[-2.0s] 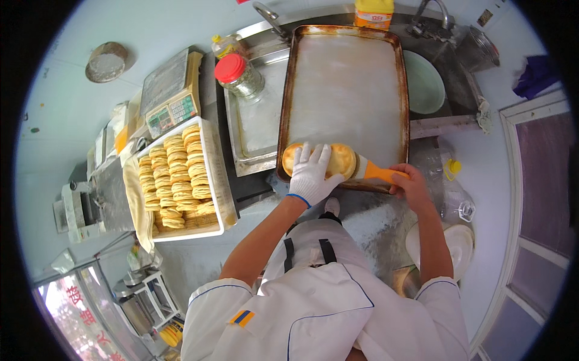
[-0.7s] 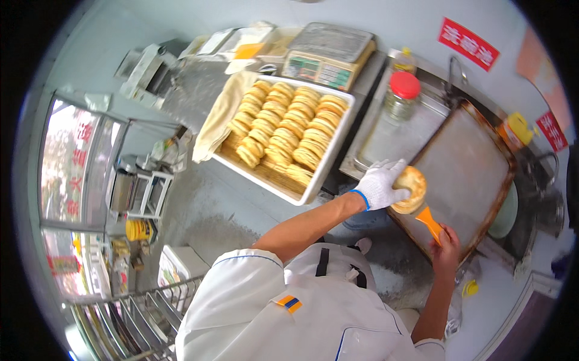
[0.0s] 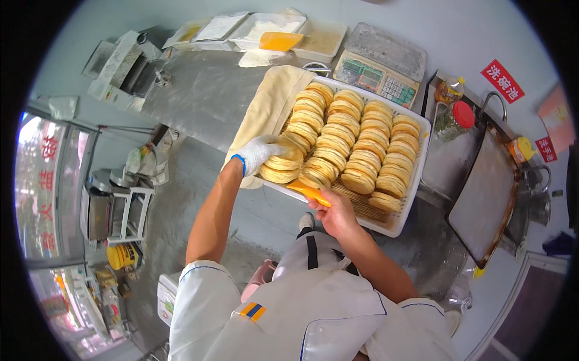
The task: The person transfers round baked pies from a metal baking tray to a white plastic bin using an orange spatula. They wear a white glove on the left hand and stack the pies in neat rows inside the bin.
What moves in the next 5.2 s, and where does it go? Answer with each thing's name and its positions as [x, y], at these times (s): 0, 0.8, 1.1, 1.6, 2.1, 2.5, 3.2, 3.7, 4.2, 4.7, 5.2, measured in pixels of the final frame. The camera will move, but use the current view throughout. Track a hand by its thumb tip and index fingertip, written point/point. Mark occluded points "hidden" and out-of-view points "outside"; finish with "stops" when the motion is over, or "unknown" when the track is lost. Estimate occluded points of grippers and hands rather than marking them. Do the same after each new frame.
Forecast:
orange-handled metal spatula: [300, 187] [309, 188] [309, 194] [309, 196] [308, 201] [328, 201] [369, 206] [410, 195] [429, 191] [434, 194] [432, 185]
left hand: [286, 148]/[285, 142] [292, 149]/[282, 146] [292, 149]/[283, 141] [291, 111]/[282, 106] [316, 104]/[305, 97] [276, 174]/[272, 144] [279, 173]/[281, 133] [299, 132]/[285, 110] [305, 109]/[289, 105] [320, 87]/[306, 85] [336, 117]/[316, 99]
right hand: [325, 186]/[314, 190] [334, 188]/[326, 195] [334, 194]/[327, 200] [334, 197]/[328, 203] [333, 214]/[325, 214] [355, 220]/[344, 218] [389, 231]/[380, 226] [422, 225]/[417, 216] [447, 216]/[441, 207] [449, 222]/[444, 213] [449, 212]/[443, 202]

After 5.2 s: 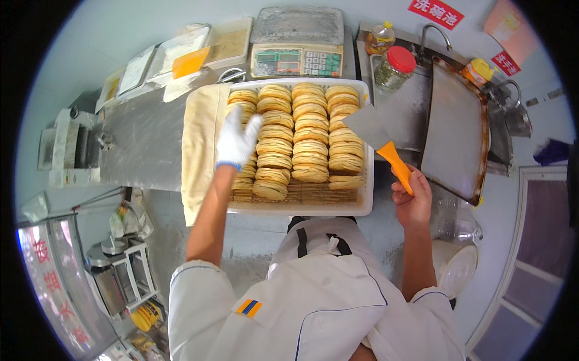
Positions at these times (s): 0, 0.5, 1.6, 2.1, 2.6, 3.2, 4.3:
orange-handled metal spatula: [387, 150] [388, 123] [392, 117] [404, 118] [399, 114] [400, 114] [405, 119]
left hand: [262, 121]/[238, 109] [298, 165]/[293, 173] [302, 172]/[292, 177] [318, 133]/[310, 113] [317, 134]/[307, 119] [319, 122]/[311, 105] [318, 120]/[304, 107]
right hand: [416, 172]/[406, 163] [414, 135]/[403, 131] [416, 128]/[404, 125] [426, 131]/[416, 127] [424, 128]/[414, 125] [426, 126]/[416, 123] [431, 129]/[420, 127]

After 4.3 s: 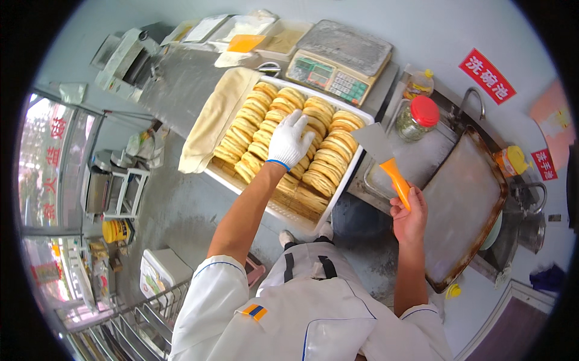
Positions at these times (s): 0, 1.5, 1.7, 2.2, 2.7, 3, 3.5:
orange-handled metal spatula: [388, 165] [145, 354] [145, 356] outside stops
left hand: [310, 133]/[304, 117] [300, 347]/[305, 345] [290, 350]/[295, 348] outside outside outside outside
right hand: [414, 188]/[405, 181] [146, 339]/[150, 337] [145, 341]/[151, 338] [187, 358]/[186, 355] outside outside outside

